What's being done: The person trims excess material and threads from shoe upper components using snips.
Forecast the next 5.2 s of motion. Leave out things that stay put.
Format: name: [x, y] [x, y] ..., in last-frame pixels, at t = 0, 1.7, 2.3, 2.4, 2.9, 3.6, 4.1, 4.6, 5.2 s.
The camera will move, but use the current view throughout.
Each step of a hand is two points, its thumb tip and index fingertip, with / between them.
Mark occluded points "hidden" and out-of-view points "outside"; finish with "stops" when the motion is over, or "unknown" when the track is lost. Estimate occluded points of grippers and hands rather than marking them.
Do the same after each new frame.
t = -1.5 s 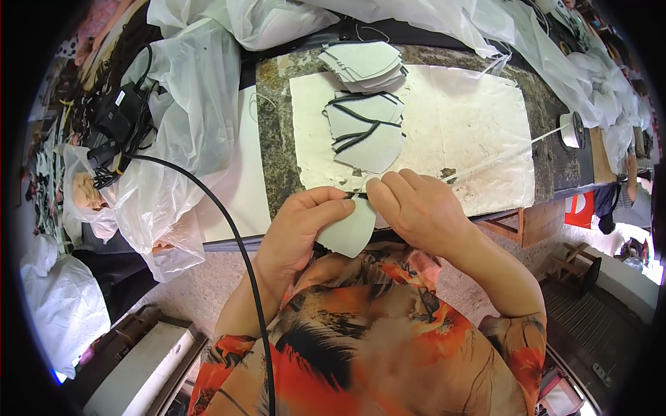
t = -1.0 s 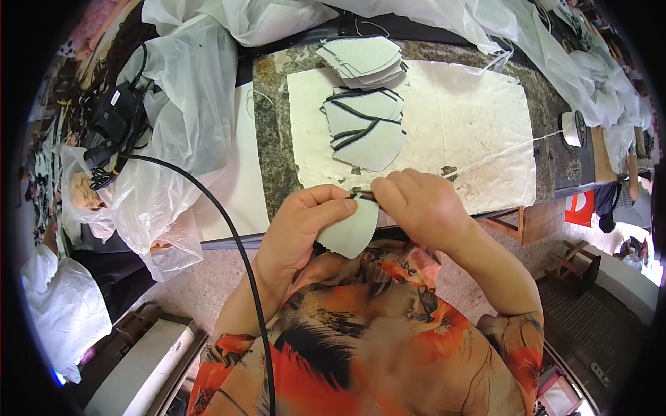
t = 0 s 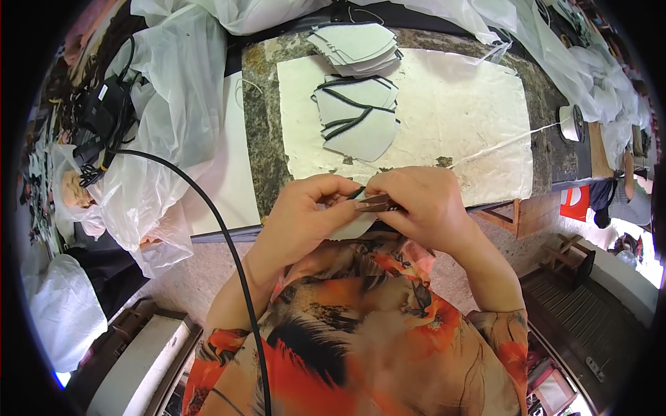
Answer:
metal thread snips: [377, 204] [412, 180] [390, 193] [391, 192] [416, 155] [410, 145] [446, 168] [416, 192] [402, 199]
pale shoe upper piece with black edge: [355, 222] [369, 211] [374, 210] [374, 210] [308, 179] [300, 178] stops
pale shoe upper piece with black edge: [364, 137] [364, 137] [364, 137] [364, 137] [364, 137] [360, 155] [376, 174] hidden hidden
thin white tape strip: [502, 146] [507, 156] [512, 153] [513, 152] [518, 150] [514, 144] [520, 148] [510, 159] [502, 160]
left hand: [360, 205]/[361, 197] [364, 199]/[367, 197] [375, 200]/[380, 193] [375, 200]/[380, 193] [308, 178]/[303, 156] [350, 163]/[346, 126] [362, 190]/[362, 172] [383, 183]/[384, 186] [380, 192]/[378, 190]
right hand: [378, 208]/[377, 192] [388, 197]/[392, 189] [389, 211]/[395, 189] [390, 210]/[396, 190] [402, 170]/[407, 149] [384, 151]/[393, 140] [417, 174]/[404, 168] [393, 199]/[383, 162] [380, 202]/[380, 167]

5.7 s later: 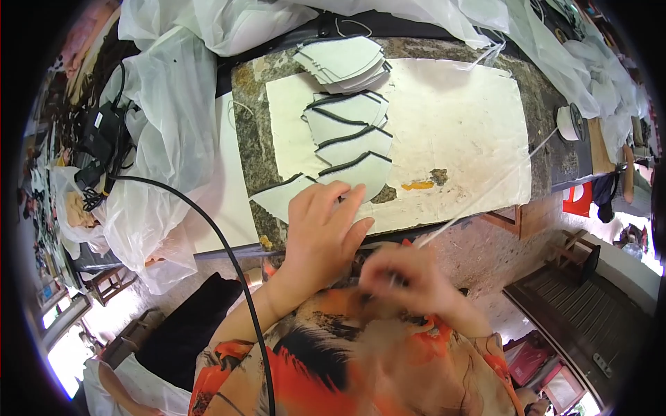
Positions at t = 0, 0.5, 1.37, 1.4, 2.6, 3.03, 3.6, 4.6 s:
metal thread snips: [418, 203] [441, 191] [373, 198] [373, 198] [392, 193] [402, 193] [413, 186] [419, 192]
pale shoe upper piece with black edge: hidden [377, 201] [355, 211] [355, 211] [374, 218] [377, 218] [386, 215] [384, 217]
thin white tape strip: [485, 194] [510, 185] [501, 184] [501, 184] [513, 182] [515, 179] [520, 177] [518, 174]
left hand: [364, 220]/[362, 198] [378, 248]/[377, 214] [365, 257]/[373, 235] [364, 257]/[373, 235] [371, 251]/[362, 210] [370, 244]/[367, 207] [366, 238]/[378, 207] [365, 240]/[367, 203]
right hand: [370, 284]/[369, 276] [406, 203]/[407, 204] [364, 206]/[377, 201] [364, 207]/[377, 201] [388, 202]/[400, 193] [393, 200]/[407, 192] [403, 195]/[422, 189] [408, 202]/[420, 206]

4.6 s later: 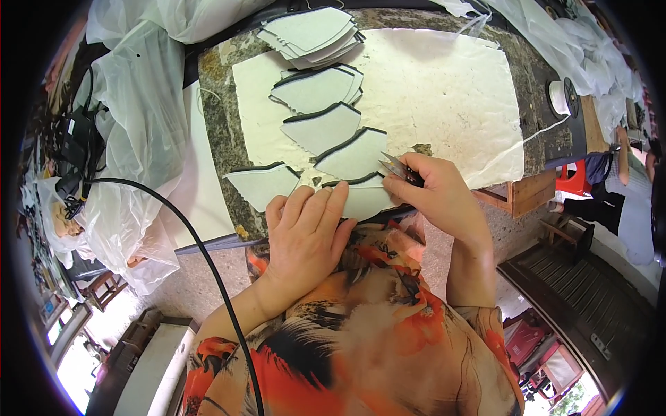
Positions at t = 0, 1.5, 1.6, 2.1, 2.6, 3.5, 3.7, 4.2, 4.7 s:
metal thread snips: [402, 171] [398, 166] [401, 178] [395, 188] [365, 196] [363, 189] [363, 186] [363, 188] [419, 144]
pale shoe upper piece with black edge: [364, 199] [361, 203] [359, 206] [354, 221] [331, 229] [340, 228] [344, 223] [353, 220] [287, 202]
thin white tape strip: [510, 151] [513, 150] [514, 151] [514, 156] [509, 150] [508, 141] [508, 137] [502, 134] [539, 141]
left hand: [346, 224]/[345, 185] [352, 219]/[343, 183] [352, 220]/[340, 189] [356, 215]/[349, 210] [330, 212]/[332, 207] [331, 211]/[335, 205] [336, 205]/[338, 197] [348, 203]/[350, 194] [283, 198]/[281, 187]
right hand: [390, 182]/[404, 186] [388, 175]/[400, 167] [389, 187]/[397, 177] [385, 200]/[379, 187] [387, 204]/[380, 181] [365, 205]/[364, 176] [362, 203]/[362, 175] [361, 204]/[369, 182] [397, 155]/[396, 126]

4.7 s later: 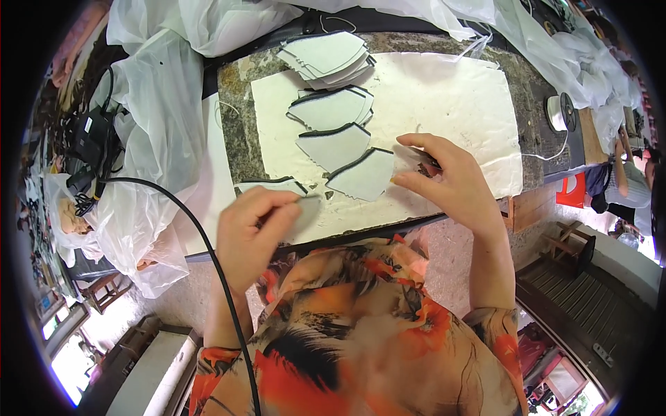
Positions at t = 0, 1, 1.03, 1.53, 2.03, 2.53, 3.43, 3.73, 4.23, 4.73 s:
metal thread snips: [426, 162] [379, 262] [380, 262] [420, 230] [356, 198] [361, 197] [363, 198] [390, 187] stops
pale shoe upper piece with black edge: [300, 214] [274, 198] stops
pale shoe upper piece with black edge: [363, 175] [363, 175] [363, 175] [363, 175] [344, 210] [346, 209] [347, 217] [370, 212] stops
thin white tape strip: [536, 157] [495, 175] [495, 176] [500, 177] [491, 166] [492, 168] [492, 168] [500, 163] stops
left hand: [297, 210]/[295, 199] [367, 230]/[370, 220] [365, 233]/[367, 225] [348, 233]/[349, 214] [350, 244]/[355, 223] [351, 244]/[358, 221] [349, 240]/[356, 218] [349, 238]/[357, 215] [356, 231]/[358, 206] [356, 227]/[359, 202]
right hand: [405, 172]/[404, 145] [388, 254]/[372, 245] [389, 255]/[372, 245] [385, 230]/[386, 228] [357, 207]/[366, 199] [363, 206]/[373, 196] [365, 203]/[371, 194] [383, 194]/[390, 185] [391, 194]/[397, 186] [392, 195]/[397, 188]

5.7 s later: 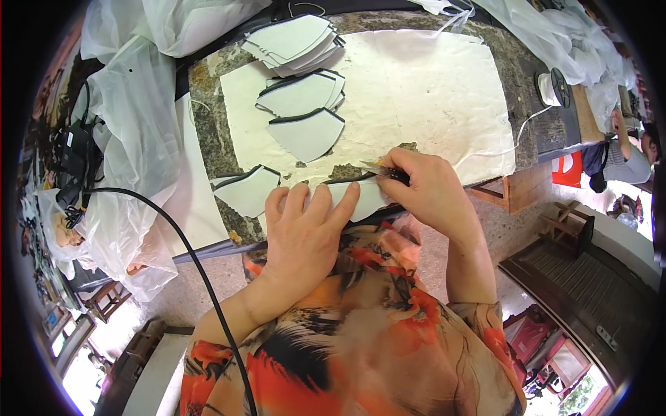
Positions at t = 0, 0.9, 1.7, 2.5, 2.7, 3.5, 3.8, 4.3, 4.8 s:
metal thread snips: [387, 172] [393, 166] [380, 190] [379, 196] [381, 188] [355, 188] [357, 187] [385, 125] [386, 140]
pale shoe upper piece with black edge: [361, 199] [365, 197] [359, 211] [350, 222] [341, 228] [339, 221] [346, 221] [266, 189] [252, 190]
pale shoe upper piece with black edge: [307, 134] [307, 134] [307, 134] [307, 134] [307, 134] [307, 134] [307, 134] [307, 134] [322, 161]
thin white tape strip: [497, 152] [505, 153] [492, 132] [490, 132] [488, 136] [493, 126] [489, 122] [495, 113] [486, 112]
left hand: [326, 222]/[352, 186] [355, 212]/[350, 175] [353, 210]/[346, 197] [346, 214]/[339, 208] [340, 218]/[337, 214] [338, 204]/[345, 195] [345, 202]/[351, 193] [271, 197]/[266, 171] [290, 181]/[271, 145]
right hand: [385, 180]/[394, 174] [390, 177]/[397, 165] [374, 202]/[379, 188] [378, 206]/[373, 189] [374, 200]/[366, 186] [370, 197]/[365, 185] [364, 199]/[369, 187] [359, 145]/[366, 123] [360, 155]/[368, 153]

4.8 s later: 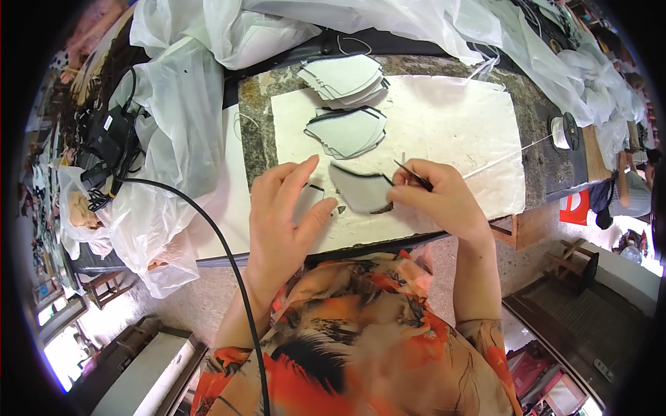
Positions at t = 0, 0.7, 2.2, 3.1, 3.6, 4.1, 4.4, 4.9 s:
metal thread snips: [416, 177] [385, 254] [386, 207] [377, 205] [389, 203] [389, 203] [405, 205] [413, 207]
pale shoe upper piece with black edge: [362, 190] [382, 180] [358, 215] [359, 227] [375, 225] [376, 226] [383, 225] [388, 225]
thin white tape strip: [504, 158] [507, 176] [504, 187] [502, 192] [502, 172] [502, 173] [505, 180] [509, 183]
left hand: [330, 204]/[316, 169] [394, 217]/[399, 206] [372, 260]/[377, 234] [365, 253]/[372, 233] [366, 250]/[370, 224] [372, 251]/[367, 210] [373, 244]/[370, 209] [370, 243]/[381, 214]
right hand: [394, 188]/[399, 186] [397, 246]/[392, 239] [378, 212]/[382, 210] [370, 212]/[378, 207] [385, 208]/[395, 203] [389, 209]/[396, 205] [403, 210]/[408, 205] [411, 213]/[418, 208]

